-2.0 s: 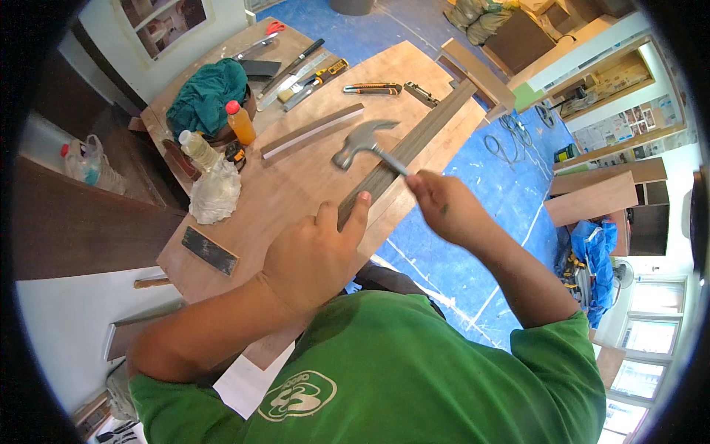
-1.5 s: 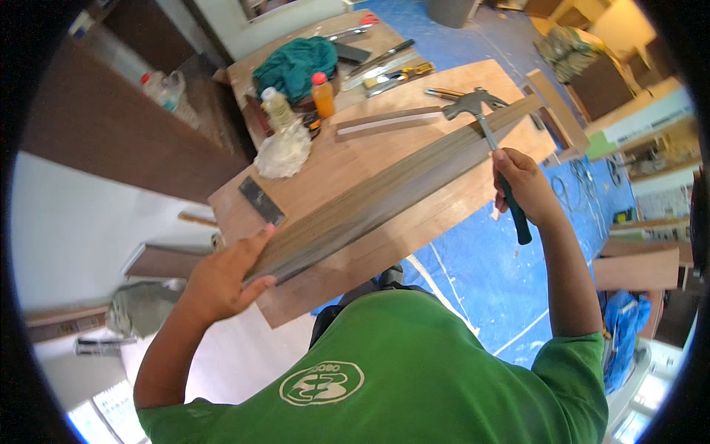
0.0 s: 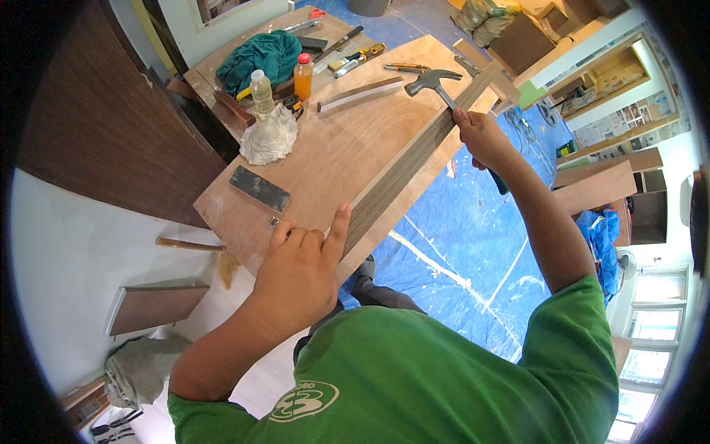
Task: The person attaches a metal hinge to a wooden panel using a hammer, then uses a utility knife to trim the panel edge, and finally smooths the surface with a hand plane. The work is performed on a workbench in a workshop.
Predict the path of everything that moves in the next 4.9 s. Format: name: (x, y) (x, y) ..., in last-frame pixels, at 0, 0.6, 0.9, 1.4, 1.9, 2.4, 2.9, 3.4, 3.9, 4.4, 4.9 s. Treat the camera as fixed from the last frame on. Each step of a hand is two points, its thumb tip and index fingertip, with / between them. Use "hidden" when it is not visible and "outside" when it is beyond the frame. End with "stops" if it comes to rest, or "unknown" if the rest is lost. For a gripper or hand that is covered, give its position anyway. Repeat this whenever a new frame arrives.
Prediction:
claw hammer with teal handle: (454, 108) (469, 102) (416, 169) (439, 136) (397, 191) (390, 168) (332, 243) (321, 285) (320, 294) (380, 302) (402, 309)
long wood-grain panel with hinges: (402, 169) (400, 170) (395, 170) (398, 171) (361, 197) (345, 193) (360, 191) (370, 190) (373, 195) (366, 195) (372, 195)
left hand: (328, 270)/(342, 205) (324, 268)/(326, 210) (318, 272)/(323, 208) (324, 267)/(327, 208) (288, 304)/(271, 222) (293, 276)/(274, 246) (298, 286)/(281, 256) (307, 293)/(298, 267) (312, 298)/(301, 270) (309, 297)/(292, 270) (311, 295)/(295, 266)
right hand: (453, 108)/(455, 129) (468, 99)/(475, 131) (419, 176)/(425, 204) (439, 142)/(439, 170) (398, 197)/(409, 231) (392, 173)/(405, 209) (331, 253)/(351, 282) (319, 300)/(343, 318) (318, 308)/(341, 323) (377, 325)/(378, 304) (406, 325)/(399, 313)

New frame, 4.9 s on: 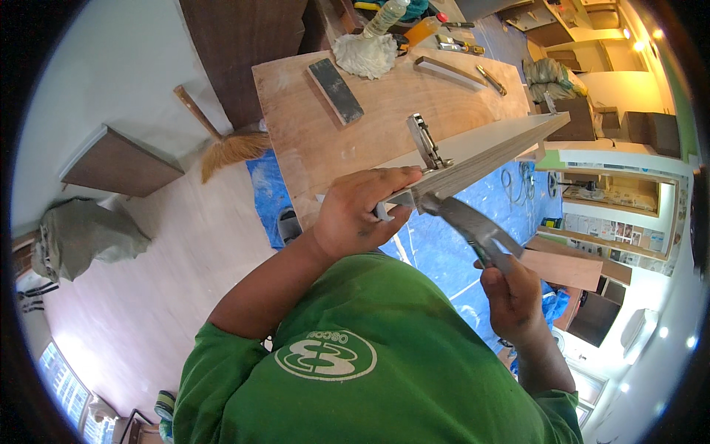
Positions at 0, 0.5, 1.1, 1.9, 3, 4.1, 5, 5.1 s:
claw hammer with teal handle: (487, 258) (501, 249) (482, 251) (483, 246) (517, 230) (493, 225) (473, 220) (484, 212)
left hand: (402, 209)/(418, 171) (405, 208)/(418, 171) (404, 209)/(416, 170) (405, 205)/(418, 167) (402, 205)/(414, 195) (396, 204)/(394, 176) stops
right hand: (485, 273)/(482, 260) (492, 270)/(491, 262) (481, 269)/(482, 261) (481, 263)/(482, 261) (517, 247)/(497, 255) (497, 250)/(491, 250) (483, 238)/(485, 247) (489, 237)/(492, 247)

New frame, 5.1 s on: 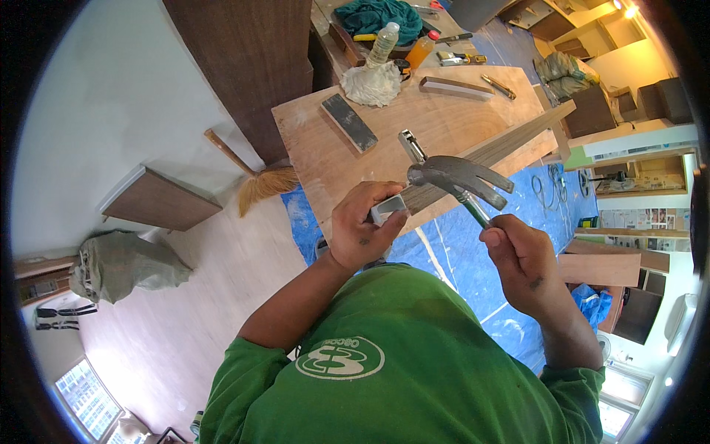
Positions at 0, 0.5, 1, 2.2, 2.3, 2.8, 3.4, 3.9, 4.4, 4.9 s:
claw hammer with teal handle: (477, 212) (466, 227) (448, 218) (526, 158) (529, 153) (499, 172) (514, 157) (547, 136) (562, 131) (520, 163)
long wood-grain panel with hinges: (484, 153) (480, 157) (490, 158) (483, 165) (488, 161) (505, 158) (510, 159) (519, 149) (523, 149) (519, 160)
left hand: (402, 213)/(395, 189) (401, 213)/(394, 189) (396, 218)/(398, 191) (385, 231)/(392, 197) (390, 230)/(390, 192) (429, 222)/(430, 179) (453, 209)/(469, 170) (451, 212)/(462, 170) (452, 223)/(469, 177) (451, 223)/(467, 175)
right hand: (484, 234)/(492, 244) (476, 243)/(487, 252) (449, 239)/(451, 254) (524, 162)/(517, 185) (529, 159)/(522, 180) (499, 182)/(493, 201) (519, 165)/(512, 189) (550, 141)/(545, 162) (563, 131)/(558, 151) (525, 169)/(517, 190)

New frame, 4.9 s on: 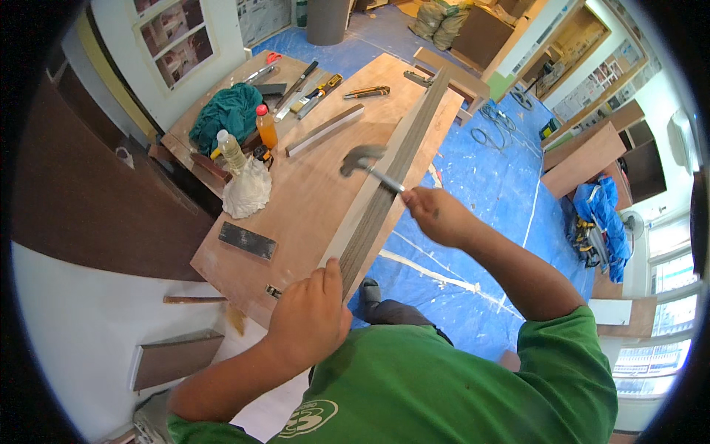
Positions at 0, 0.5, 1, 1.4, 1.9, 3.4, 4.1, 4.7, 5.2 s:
claw hammer with teal handle: (397, 188) (412, 144) (449, 86) (450, 78) (456, 91) (407, 104) (417, 99) stops
long wood-grain panel with hinges: (379, 200) (385, 175) (403, 154) (397, 152) (393, 156) (381, 149) (386, 149) (376, 177) (383, 172)
left hand: (341, 310)/(329, 261) (372, 225)/(355, 193) (369, 244)/(358, 199) (362, 244)/(354, 200) (362, 245)/(351, 201) (346, 233)/(329, 200) (353, 232)/(342, 191) (363, 213)/(346, 180) (359, 206)/(342, 175)
right hand: (403, 193)/(414, 213) (413, 154)/(424, 177) (445, 96)/(454, 117) (447, 87)/(451, 108) (450, 96)/(446, 112) (404, 111)/(404, 111) (445, 140)/(454, 134) (448, 279)/(452, 281) (440, 248)/(446, 256)

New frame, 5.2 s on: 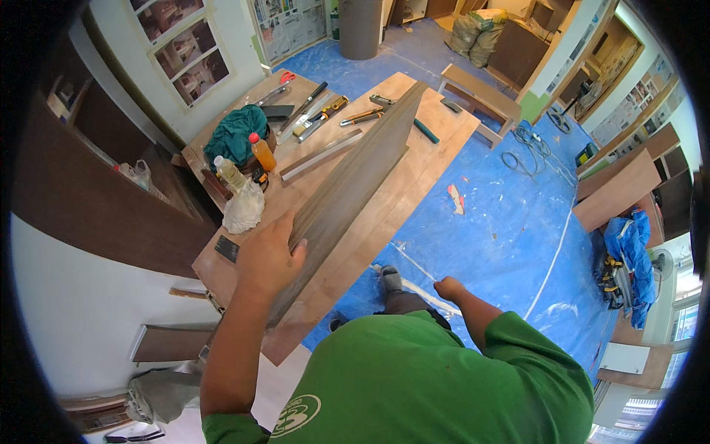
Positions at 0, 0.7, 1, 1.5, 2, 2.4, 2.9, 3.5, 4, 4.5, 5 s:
claw hammer with teal handle: (417, 123) (417, 123) (417, 123) (411, 119) (400, 103) stops
long wood-grain panel with hinges: (331, 211) (361, 171) (370, 153) (371, 150) (375, 163) (371, 168) (376, 166) (373, 173) (372, 173) (369, 172) (370, 160)
orange and black utility knife: (363, 117) (363, 117) (363, 117) (363, 117) (363, 117) (363, 117) (372, 118) (404, 91) (403, 89) (401, 91) (406, 94)
left hand: (301, 243)/(289, 212) (336, 212)/(307, 200) (372, 161)/(344, 153) (360, 144)/(324, 157) (344, 153)/(316, 167) (339, 159)/(316, 168) (347, 158)/(322, 167) (340, 165)/(320, 174) (341, 167)/(321, 174) (338, 165)/(319, 173) (354, 160)/(324, 165)
right hand: (433, 281)/(441, 289) (466, 214)/(472, 219) (474, 174)/(477, 181) (415, 142)/(418, 131) (409, 115)/(404, 110) (377, 116)/(372, 109) (382, 129)/(376, 125) (411, 101)/(396, 104) (408, 96)/(404, 107) (406, 100)/(406, 109) (415, 101)/(407, 111)

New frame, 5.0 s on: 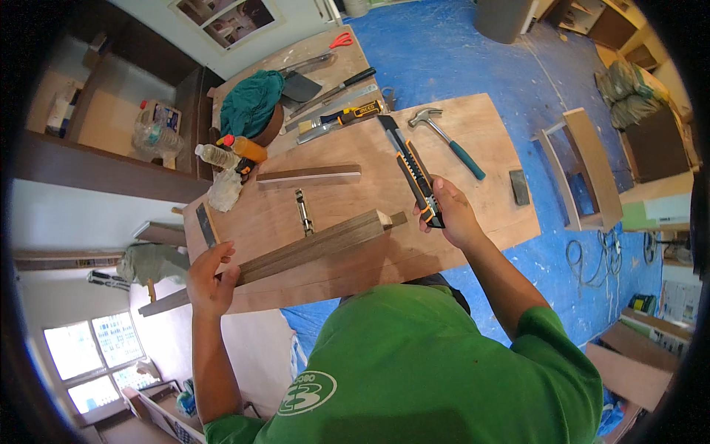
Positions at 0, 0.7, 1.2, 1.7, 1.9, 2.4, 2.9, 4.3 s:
long wood-grain panel with hinges: (286, 256) (306, 254) (328, 240) (325, 238) (326, 238) (328, 233) (329, 235) (329, 239)
orange and black utility knife: (414, 172) (418, 260) (410, 254) stops
left hand: (243, 266)/(229, 246) (296, 249)/(290, 206) (302, 241)/(283, 226) (298, 241)/(280, 225) (300, 240)/(283, 220) (306, 246)/(289, 226) stops
right hand: (436, 180)/(420, 185) (417, 277)/(420, 266) (409, 267)/(412, 249) (406, 259)/(406, 245) (409, 258)/(408, 243) (409, 259)/(410, 246) (410, 265)/(412, 253) (408, 260)/(409, 249)

